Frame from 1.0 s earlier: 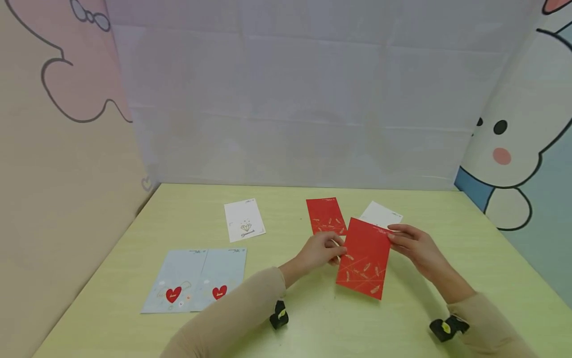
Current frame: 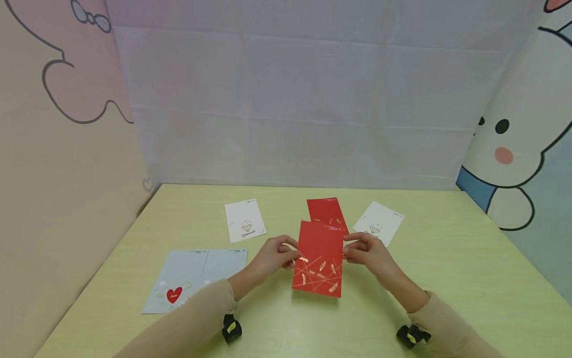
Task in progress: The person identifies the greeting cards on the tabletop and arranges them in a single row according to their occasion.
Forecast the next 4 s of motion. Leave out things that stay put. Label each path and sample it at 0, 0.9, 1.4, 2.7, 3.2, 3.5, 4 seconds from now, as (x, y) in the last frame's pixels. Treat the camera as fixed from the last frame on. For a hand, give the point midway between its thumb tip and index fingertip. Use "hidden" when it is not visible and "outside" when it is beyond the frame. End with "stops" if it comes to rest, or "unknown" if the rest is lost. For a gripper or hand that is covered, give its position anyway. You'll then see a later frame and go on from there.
red greeting card with gold pattern: (319, 260) (293, 262) (282, 271) (278, 279) stops
left hand: (299, 252) (274, 248) (263, 258) (259, 272) (258, 272) (258, 272) (261, 261)
right hand: (343, 245) (315, 246) (303, 253) (296, 264) (293, 265) (294, 265) (301, 259)

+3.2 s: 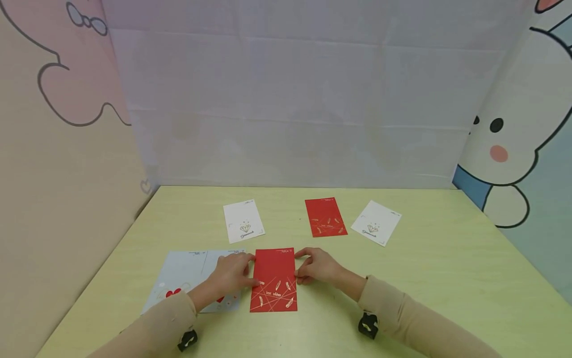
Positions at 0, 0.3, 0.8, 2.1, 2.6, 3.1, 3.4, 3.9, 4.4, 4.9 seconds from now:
left hand: (257, 273) (257, 273) (260, 261) (287, 227) (292, 220) (298, 217) (306, 218) (309, 217) stops
right hand: (292, 265) (293, 265) (299, 259) (365, 224) (368, 219) (358, 215) (351, 213) (344, 215) stops

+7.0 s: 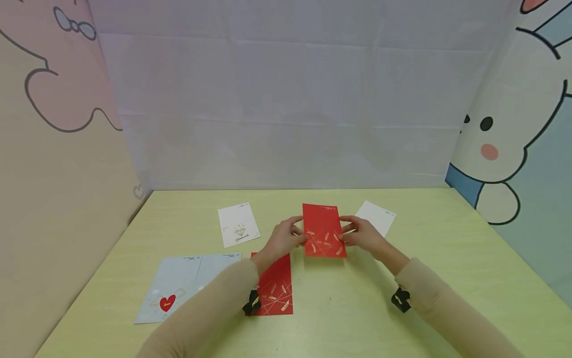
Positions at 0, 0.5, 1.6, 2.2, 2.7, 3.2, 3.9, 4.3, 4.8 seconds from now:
red greeting card with gold pattern: (324, 231) (323, 238) (316, 272) (315, 279) (314, 282) (313, 282) (313, 282) (313, 282) (308, 286)
left hand: (305, 226) (304, 235) (296, 271) (293, 281) (293, 282) (293, 281) (293, 280) (293, 279) (285, 261)
right hand: (339, 227) (338, 233) (333, 261) (330, 268) (329, 269) (328, 271) (327, 270) (330, 268) (337, 246)

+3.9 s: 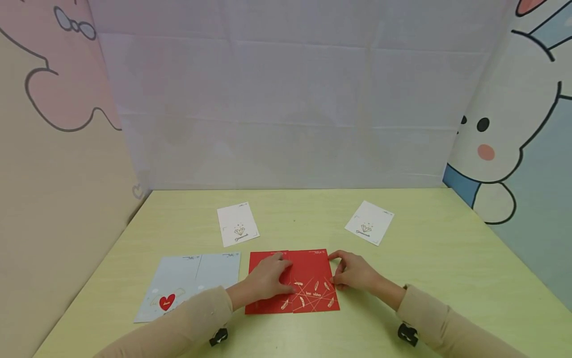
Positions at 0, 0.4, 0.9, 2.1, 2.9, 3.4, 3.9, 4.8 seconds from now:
left hand: (293, 279) (293, 278) (285, 260) (218, 223) (218, 224) (219, 224) (221, 223) (226, 221)
right hand: (326, 269) (329, 267) (336, 246) (303, 202) (266, 215) (263, 218) stops

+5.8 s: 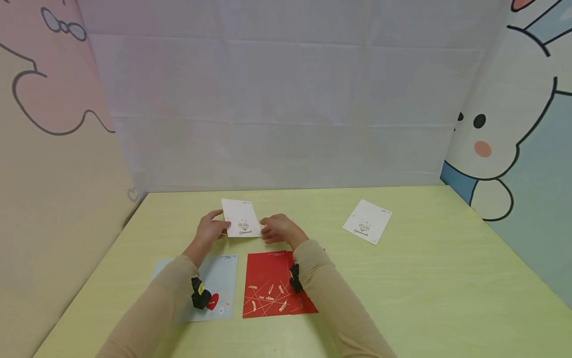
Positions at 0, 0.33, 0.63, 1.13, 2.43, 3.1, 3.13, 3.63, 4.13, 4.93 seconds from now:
white greeting card with gold emblem: (241, 219) (244, 216) (248, 215) (263, 214) (295, 226) (318, 236) (319, 237) (343, 249) (357, 259) (362, 272)
left hand: (224, 217) (226, 216) (230, 214) (243, 215) (274, 221) (296, 231) (298, 232) (319, 243) (334, 254) (340, 276)
right hand: (261, 223) (263, 224) (265, 219) (278, 212) (311, 222) (335, 233) (337, 234) (357, 242) (370, 251) (375, 262)

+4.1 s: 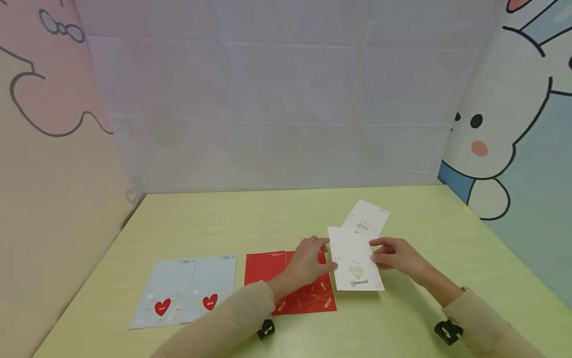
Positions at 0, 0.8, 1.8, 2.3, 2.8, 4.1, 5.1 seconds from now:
white greeting card with gold emblem: (355, 259) (361, 271) (361, 277) stops
left hand: (332, 254) (338, 276) (338, 283) (338, 284) (337, 255) (345, 214) (349, 217)
right hand: (368, 251) (374, 262) (374, 269) (374, 269) (381, 250) (391, 222) (388, 222)

